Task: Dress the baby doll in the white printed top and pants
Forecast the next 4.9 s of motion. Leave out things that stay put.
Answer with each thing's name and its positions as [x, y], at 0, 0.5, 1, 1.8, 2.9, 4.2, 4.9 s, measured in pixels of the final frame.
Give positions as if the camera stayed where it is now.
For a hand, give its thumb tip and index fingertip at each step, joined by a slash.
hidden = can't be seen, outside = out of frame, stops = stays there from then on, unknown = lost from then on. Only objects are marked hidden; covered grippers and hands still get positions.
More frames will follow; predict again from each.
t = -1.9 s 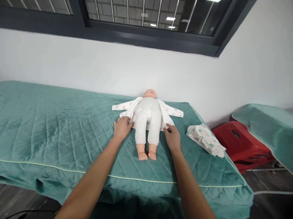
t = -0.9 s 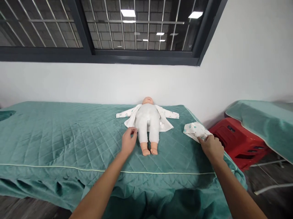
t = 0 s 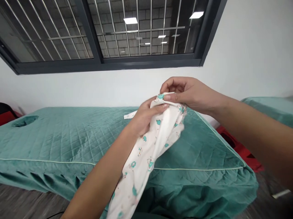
white printed baby pants: [151, 146] [150, 122] [145, 132] [150, 130] [156, 148] [157, 142] [155, 136]
left hand: [168, 103]/[165, 100] [142, 91]/[140, 93] [145, 97]/[148, 100] [151, 127]/[154, 122] [162, 137]/[163, 136] [161, 131]/[160, 127] [157, 121]/[155, 117]
right hand: [163, 96]/[162, 93] [157, 91]/[163, 101] [147, 102]/[149, 110] [152, 102]/[148, 109] [161, 139]/[159, 137] [165, 130]/[165, 128] [163, 122]/[164, 120]

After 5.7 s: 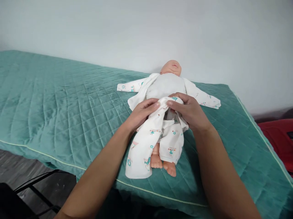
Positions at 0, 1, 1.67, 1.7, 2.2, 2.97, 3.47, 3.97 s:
white printed baby pants: [157, 134] [156, 136] [154, 138] [154, 138] [160, 139] [158, 136] [156, 135] [163, 135]
left hand: [162, 102]/[163, 104] [163, 119]/[162, 105] [158, 106]/[157, 107] [158, 106]/[157, 107] [167, 128]/[163, 121] [162, 111]/[161, 111] [158, 108]/[158, 108] [161, 111]/[160, 112]
right hand: [166, 100]/[169, 104] [166, 107]/[172, 108] [156, 124]/[154, 118] [156, 124]/[154, 118] [164, 106]/[169, 107] [162, 115]/[163, 111] [155, 122]/[154, 118] [163, 115]/[158, 108]

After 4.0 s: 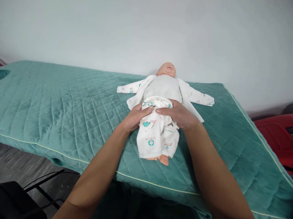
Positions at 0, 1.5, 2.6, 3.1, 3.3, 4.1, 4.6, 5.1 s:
white printed baby pants: [157, 129] [158, 134] [156, 151] [158, 149] [159, 147] [154, 140] [157, 134] [160, 136]
left hand: [155, 107]/[156, 109] [154, 118]/[155, 115] [142, 157]/[142, 152] [145, 154]/[148, 150] [145, 152]/[147, 143] [134, 124]/[136, 123] [137, 114]/[140, 112] [150, 114]/[149, 117]
right hand: [156, 110]/[152, 105] [151, 123]/[148, 117] [158, 135]/[160, 133] [158, 136]/[159, 135] [157, 137]/[159, 133] [155, 138]/[154, 130] [154, 124]/[157, 122] [160, 114]/[157, 113]

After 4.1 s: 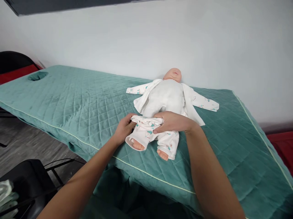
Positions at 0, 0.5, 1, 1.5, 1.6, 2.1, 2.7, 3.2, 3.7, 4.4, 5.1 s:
white printed baby pants: [153, 135] [157, 131] [159, 131] [158, 127] [158, 125] [158, 123] [156, 124] [156, 123] [159, 123] [160, 126] [160, 127]
left hand: [138, 120]/[139, 119] [141, 112]/[144, 111] [152, 111]/[151, 115] [157, 108]/[154, 110] [157, 101]/[153, 104] [150, 96]/[147, 98] [158, 101]/[155, 101] [151, 92]/[148, 97] [149, 91]/[145, 97] [150, 98]/[148, 100] [151, 97]/[154, 99]
right hand: [154, 132]/[154, 127] [155, 121]/[158, 119] [160, 111]/[158, 111] [160, 117]/[163, 118] [163, 114]/[166, 118] [176, 104]/[176, 110] [170, 101]/[170, 97] [170, 101]/[170, 98] [181, 96]/[184, 97] [179, 98]/[182, 100] [175, 105]/[180, 105]

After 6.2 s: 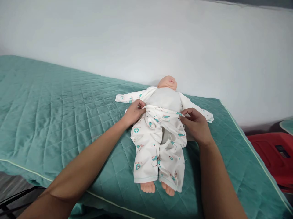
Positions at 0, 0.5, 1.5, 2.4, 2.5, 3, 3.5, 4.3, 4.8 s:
left hand: [146, 109]/[144, 107] [145, 110]/[145, 108] [148, 114]/[150, 110] [147, 118]/[152, 111] [148, 116]/[151, 111] [145, 112]/[147, 112] [145, 106]/[148, 106] [144, 108]/[145, 104] [148, 103]/[149, 101]
right hand: [178, 116]/[183, 115] [180, 115]/[182, 114] [179, 118]/[181, 114] [176, 118]/[179, 115] [175, 119]/[178, 115] [176, 121]/[177, 116] [176, 117]/[176, 116] [179, 113]/[180, 113] [178, 112]/[180, 112]

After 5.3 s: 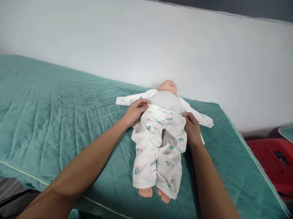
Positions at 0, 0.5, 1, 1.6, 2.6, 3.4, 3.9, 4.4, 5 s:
left hand: [150, 106]/[149, 104] [157, 113]/[154, 110] [155, 103]/[152, 104] [156, 101]/[152, 104] [147, 99]/[143, 100] [145, 100]/[142, 99] [144, 112]/[146, 108] [146, 109]/[146, 111] [150, 113]/[154, 107]

